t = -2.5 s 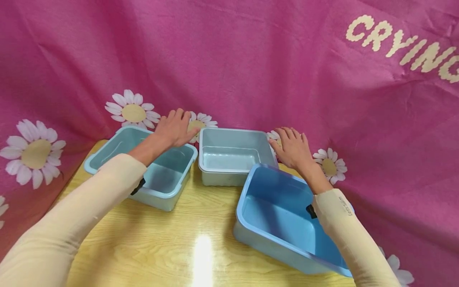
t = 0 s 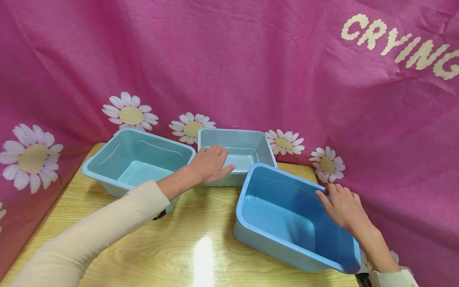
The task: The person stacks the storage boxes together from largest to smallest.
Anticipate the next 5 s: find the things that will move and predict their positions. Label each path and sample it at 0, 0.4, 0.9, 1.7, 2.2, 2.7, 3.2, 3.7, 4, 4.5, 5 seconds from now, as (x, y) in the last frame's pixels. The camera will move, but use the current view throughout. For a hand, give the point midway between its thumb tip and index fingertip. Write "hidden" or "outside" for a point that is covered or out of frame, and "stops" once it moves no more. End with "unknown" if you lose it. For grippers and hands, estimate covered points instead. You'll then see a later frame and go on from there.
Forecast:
left hand: (232, 162) (235, 164) (238, 167) (243, 173) (246, 176) (249, 180) (249, 183) (248, 185) (250, 186) (247, 188) (245, 189)
right hand: (318, 192) (326, 200) (330, 207) (338, 218) (344, 222) (352, 228) (349, 231) stops

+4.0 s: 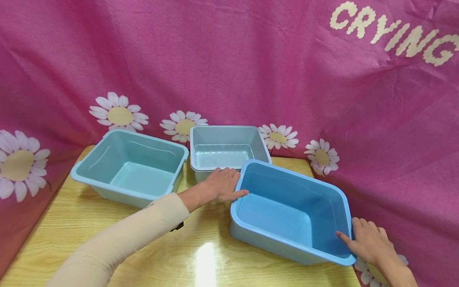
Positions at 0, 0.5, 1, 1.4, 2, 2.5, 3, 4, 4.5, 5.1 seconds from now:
large blue plastic box: (290, 214) (289, 213) (288, 214) (287, 213) (282, 213) (275, 212) (267, 212) (249, 208) (243, 207) (239, 208)
left hand: (244, 183) (241, 185) (239, 186) (236, 186) (229, 188) (220, 190) (212, 193) (194, 196) (189, 197) (184, 200)
right hand: (342, 226) (343, 227) (343, 227) (340, 226) (334, 222) (328, 218) (321, 216) (303, 208) (297, 206) (292, 207)

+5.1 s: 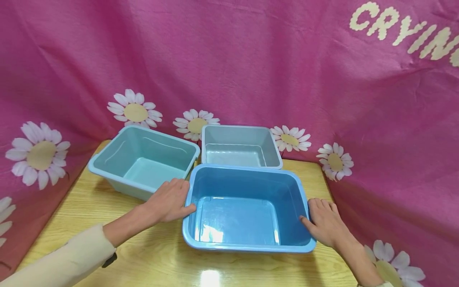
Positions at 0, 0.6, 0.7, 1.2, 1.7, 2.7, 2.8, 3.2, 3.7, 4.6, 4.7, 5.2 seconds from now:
left hand: (194, 197) (193, 198) (193, 197) (193, 198) (193, 199) (196, 192) (196, 187) (201, 166) (203, 148) (204, 135) stops
right hand: (303, 211) (301, 211) (301, 211) (301, 211) (301, 212) (308, 197) (309, 192) (304, 173) (298, 160) (290, 158) (289, 158) (284, 158)

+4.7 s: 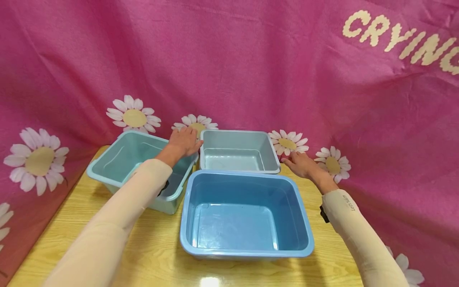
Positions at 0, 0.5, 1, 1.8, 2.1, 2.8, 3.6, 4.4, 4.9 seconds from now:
pale gray-blue plastic box: (239, 153) (239, 153) (239, 153) (239, 153) (239, 153) (239, 152) (244, 149) (245, 145) (242, 143)
left hand: (202, 139) (205, 138) (208, 143) (208, 147) (208, 148) (208, 146) (210, 141) (210, 136) (207, 133)
right hand: (286, 161) (282, 162) (280, 163) (276, 166) (276, 164) (279, 161) (284, 156) (287, 153) (287, 152)

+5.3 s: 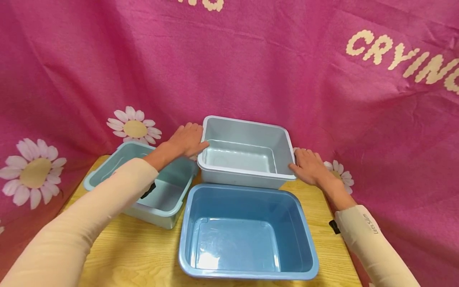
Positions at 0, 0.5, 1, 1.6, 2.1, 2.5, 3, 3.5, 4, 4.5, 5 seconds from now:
pale gray-blue plastic box: (246, 152) (246, 149) (249, 146) (251, 149) (251, 158) (252, 165) (254, 174) (254, 184) (253, 191) (254, 195) (254, 198)
left hand: (207, 140) (206, 135) (205, 130) (204, 135) (199, 144) (200, 151) (199, 160) (200, 169) (198, 174) (200, 176) (197, 181)
right hand: (293, 160) (296, 158) (300, 155) (307, 160) (307, 171) (312, 181) (316, 190) (317, 201) (319, 208) (318, 212) (319, 214)

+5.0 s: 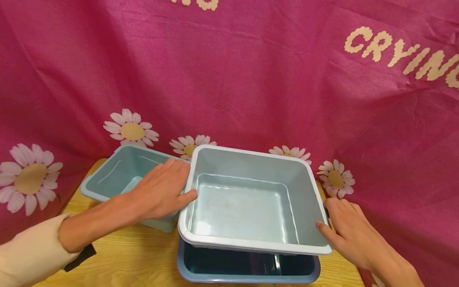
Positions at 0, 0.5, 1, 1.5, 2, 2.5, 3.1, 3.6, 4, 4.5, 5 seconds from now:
pale gray-blue plastic box: (252, 200) (254, 203) (254, 207) (253, 210) (251, 213) (250, 214) (249, 217) (249, 218) (248, 220) (247, 223) (246, 225)
left hand: (193, 183) (196, 186) (197, 189) (195, 192) (194, 197) (193, 198) (193, 201) (193, 203) (193, 205) stops
right hand: (319, 216) (319, 218) (319, 223) (317, 225) (312, 226) (309, 226) (308, 227) (305, 229) (303, 230) (303, 231) (301, 234)

